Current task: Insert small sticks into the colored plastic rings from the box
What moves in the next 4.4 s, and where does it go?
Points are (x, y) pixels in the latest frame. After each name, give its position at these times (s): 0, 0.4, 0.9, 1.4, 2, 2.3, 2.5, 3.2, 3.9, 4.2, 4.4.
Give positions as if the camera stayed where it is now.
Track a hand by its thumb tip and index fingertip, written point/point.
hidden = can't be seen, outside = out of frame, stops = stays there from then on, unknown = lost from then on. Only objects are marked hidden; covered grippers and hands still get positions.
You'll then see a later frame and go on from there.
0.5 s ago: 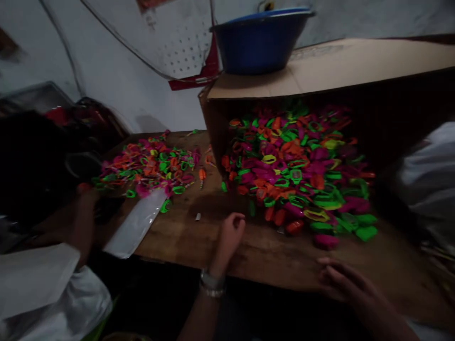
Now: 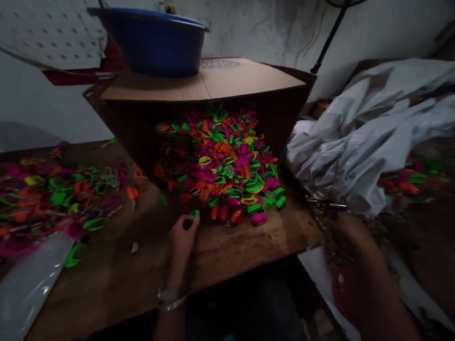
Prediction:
green plastic ring: (195, 216) (206, 249) (211, 263) (215, 262) (112, 227) hidden hidden hidden hidden hidden hidden
small wrapped stick: hidden hidden (227, 254) (230, 251) (99, 204) hidden hidden hidden hidden hidden hidden
green plastic ring: hidden hidden hidden hidden hidden hidden hidden (201, 242) (209, 266) (209, 262) (215, 265)
small wrapped stick: hidden hidden hidden hidden hidden hidden hidden (258, 222) (221, 255) (223, 257) (228, 256)
left hand: (199, 218)/(195, 221) (219, 246)/(215, 244) (230, 265)/(223, 260) (232, 263)/(225, 258) (84, 242)/(122, 220) (190, 212)/(190, 207) (215, 208)/(216, 202) (194, 234)/(202, 227) (207, 251)/(216, 256) (223, 256)/(219, 260) (230, 256)/(227, 262)
right hand: (324, 216)/(322, 222) (288, 220)/(285, 211) (234, 250)/(231, 246) (237, 250)/(235, 251) (248, 245)/(244, 221) (280, 242)/(272, 232) (307, 227)/(300, 219) (259, 227)/(259, 225) (230, 256)/(225, 255) (240, 260)/(224, 260) (241, 257)/(226, 257)

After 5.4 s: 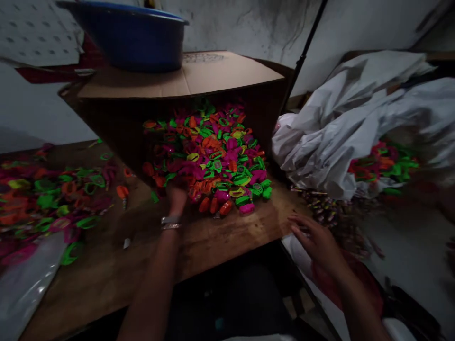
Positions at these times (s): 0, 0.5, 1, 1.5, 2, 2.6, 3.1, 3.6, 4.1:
orange plastic ring: hidden (185, 233) (183, 237) (200, 234) (199, 242) (194, 251) (195, 251) (199, 256) (201, 254)
left hand: (185, 176)/(184, 175) (185, 221)/(191, 215) (183, 230)/(189, 220) (200, 250)/(198, 224) (202, 239)/(201, 232) (194, 236)/(192, 238) (206, 247)/(203, 241) (212, 261)/(208, 252) (212, 251)/(211, 252)
right hand: (291, 225)/(285, 218) (285, 192)/(288, 199) (250, 205)/(253, 204) (206, 248)/(204, 227) (220, 234)/(214, 211) (226, 232)/(219, 224) (222, 237)/(214, 227) (216, 245)/(211, 246) (220, 245)/(211, 249)

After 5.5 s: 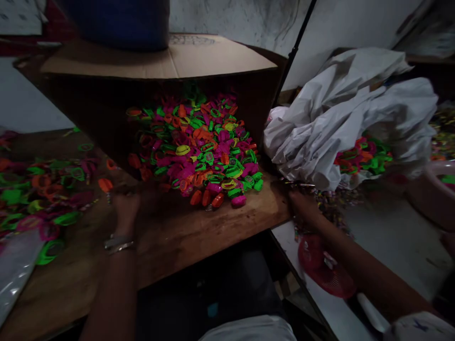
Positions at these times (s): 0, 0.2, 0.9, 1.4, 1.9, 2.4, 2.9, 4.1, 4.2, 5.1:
green plastic ring: hidden (163, 207) (204, 243) (195, 236) hidden hidden hidden hidden hidden hidden
small wrapped stick: hidden hidden (218, 229) (205, 214) hidden hidden hidden hidden hidden hidden
orange plastic ring: (196, 197) (196, 197) (196, 197) (196, 197) (195, 197) (203, 216) (199, 236) (205, 233) (205, 231) (95, 203)
left hand: (140, 185)/(137, 188) (154, 204)/(157, 204) (203, 222)/(216, 233) (185, 215)/(188, 221) (195, 197)/(193, 196) (200, 214)/(193, 220) (215, 233)/(207, 232) (215, 231)/(213, 230) (215, 229)/(213, 231) (165, 182)/(164, 184)
right hand: (294, 199)/(289, 197) (276, 193)/(273, 192) (222, 227)/(225, 222) (223, 226)/(226, 207) (274, 208)/(269, 203) (280, 186)/(277, 188) (221, 222)/(220, 216) (224, 219)/(224, 214) (224, 219)/(224, 215) (290, 213)/(287, 208)

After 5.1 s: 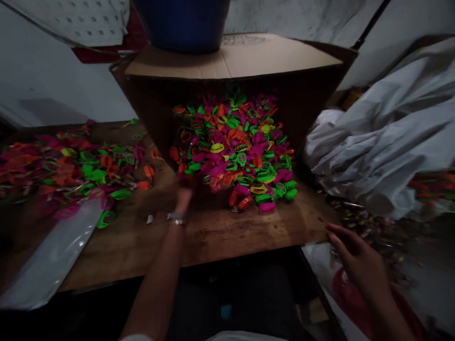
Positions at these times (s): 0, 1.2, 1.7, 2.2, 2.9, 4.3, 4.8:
orange plastic ring: hidden (251, 247) (241, 246) (239, 248) hidden hidden hidden
small wrapped stick: hidden (271, 241) (260, 243) (259, 244) hidden hidden hidden
orange plastic ring: (233, 198) (233, 198) (233, 198) (233, 198) (233, 198) (238, 231) (239, 230)
left hand: (200, 176)/(199, 178) (258, 243)/(257, 233) (249, 253)/(249, 240) (252, 249)/(250, 243) (232, 199)/(231, 199) (248, 235)/(247, 227) (245, 233)/(243, 215)
right hand: (334, 235)/(329, 227) (283, 241)/(284, 231) (272, 242)/(272, 235) (271, 239)/(269, 237) (325, 222)/(318, 219) (258, 229)/(253, 225) (262, 230)/(260, 227)

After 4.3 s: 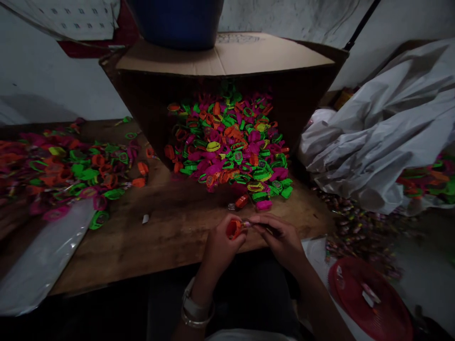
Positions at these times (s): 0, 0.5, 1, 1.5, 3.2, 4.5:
small wrapped stick: (248, 224) (251, 226) (249, 228) (244, 233) hidden hidden
left hand: (244, 233)/(243, 224) (241, 231)/(239, 212) (240, 236)/(244, 225) (245, 238)/(241, 234) (180, 173)/(176, 173) (216, 232)/(216, 220)
right hand: (254, 226)/(249, 222) (258, 227)/(256, 224) (258, 232)/(255, 227) (253, 234)/(249, 229) (251, 259)/(237, 242) unknown

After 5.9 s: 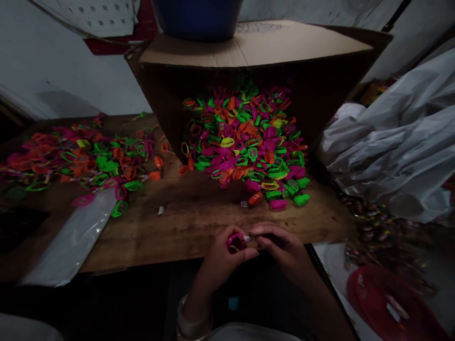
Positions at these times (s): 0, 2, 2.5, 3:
orange plastic ring: hidden (195, 258) (188, 251) (188, 252)
left hand: (257, 251)/(244, 243) (197, 257)/(194, 250) (186, 241)/(184, 238) (185, 242)/(183, 240)
right hand: (258, 237)/(251, 234) (333, 200)/(338, 197) (359, 209)/(359, 206) (338, 206)/(352, 204)

